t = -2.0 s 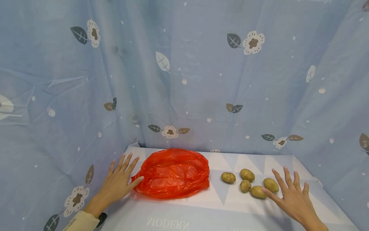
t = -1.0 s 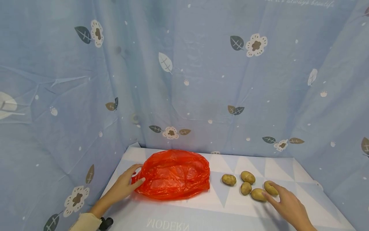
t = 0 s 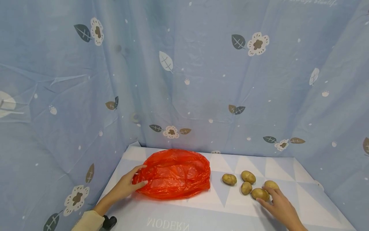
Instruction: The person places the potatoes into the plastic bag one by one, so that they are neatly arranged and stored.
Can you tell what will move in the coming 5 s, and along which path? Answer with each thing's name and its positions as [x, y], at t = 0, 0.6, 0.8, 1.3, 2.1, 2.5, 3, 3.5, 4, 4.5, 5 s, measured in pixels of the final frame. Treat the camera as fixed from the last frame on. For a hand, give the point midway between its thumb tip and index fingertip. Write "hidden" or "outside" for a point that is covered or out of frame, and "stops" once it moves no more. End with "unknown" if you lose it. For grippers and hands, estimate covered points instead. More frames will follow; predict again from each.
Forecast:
yellow oval potato: [260, 194] [260, 194] [261, 195] [261, 196] [262, 194] [260, 191] [257, 189] [253, 187] [249, 184] [243, 179] [236, 175]
right hand: [258, 194] [258, 195] [258, 196] [257, 197] [258, 196] [256, 191] [253, 189] [250, 187] [245, 184] [239, 178] [231, 175]

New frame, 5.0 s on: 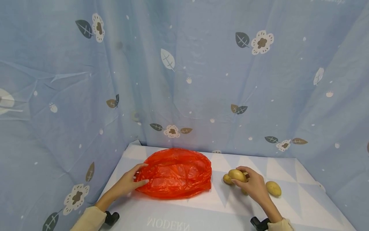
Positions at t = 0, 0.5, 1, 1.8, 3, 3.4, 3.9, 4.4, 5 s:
yellow oval potato: [238, 176] [232, 173] [227, 171] [218, 167] [196, 160] [191, 159] [185, 159] [178, 158] [171, 163]
right hand: [233, 175] [228, 173] [222, 171] [213, 168] [191, 160] [186, 160] [180, 160] [173, 159] [166, 164]

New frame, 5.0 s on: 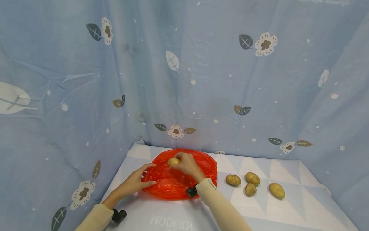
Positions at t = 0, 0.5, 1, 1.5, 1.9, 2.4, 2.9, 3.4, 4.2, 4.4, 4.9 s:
right hand: [170, 164] [167, 167] [166, 168] [167, 167] [176, 163] [199, 160] [216, 160] [232, 165] [255, 178] [260, 180] [268, 185]

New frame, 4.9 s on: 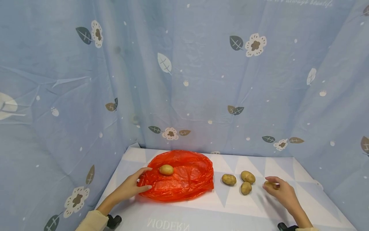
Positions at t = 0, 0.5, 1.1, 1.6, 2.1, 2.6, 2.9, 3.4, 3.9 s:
yellow oval potato: [271, 187] [271, 187] [271, 188] [271, 188] [271, 186] [268, 182] [265, 180] [258, 178] [249, 176]
right hand: [263, 183] [268, 183] [269, 184] [267, 186] [268, 184] [266, 181] [262, 179] [255, 177] [246, 175]

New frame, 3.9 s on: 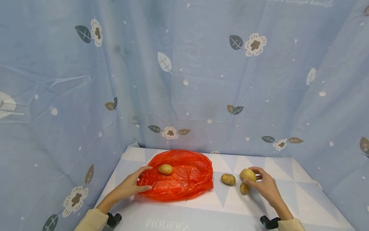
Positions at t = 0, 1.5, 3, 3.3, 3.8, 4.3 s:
yellow oval potato: [248, 176] [228, 169] [205, 165] [200, 165] [193, 166] [187, 168]
right hand: [245, 175] [224, 169] [200, 165] [196, 165] [189, 167] [182, 168]

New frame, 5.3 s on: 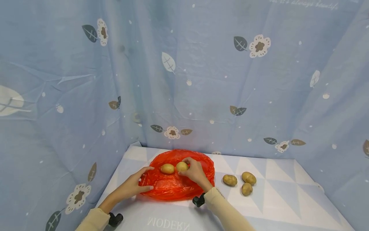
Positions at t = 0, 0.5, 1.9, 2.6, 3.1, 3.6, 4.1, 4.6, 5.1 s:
right hand: [178, 168] [178, 169] [180, 166] [192, 163] [206, 165] [218, 168] [230, 172] [238, 176] [244, 181]

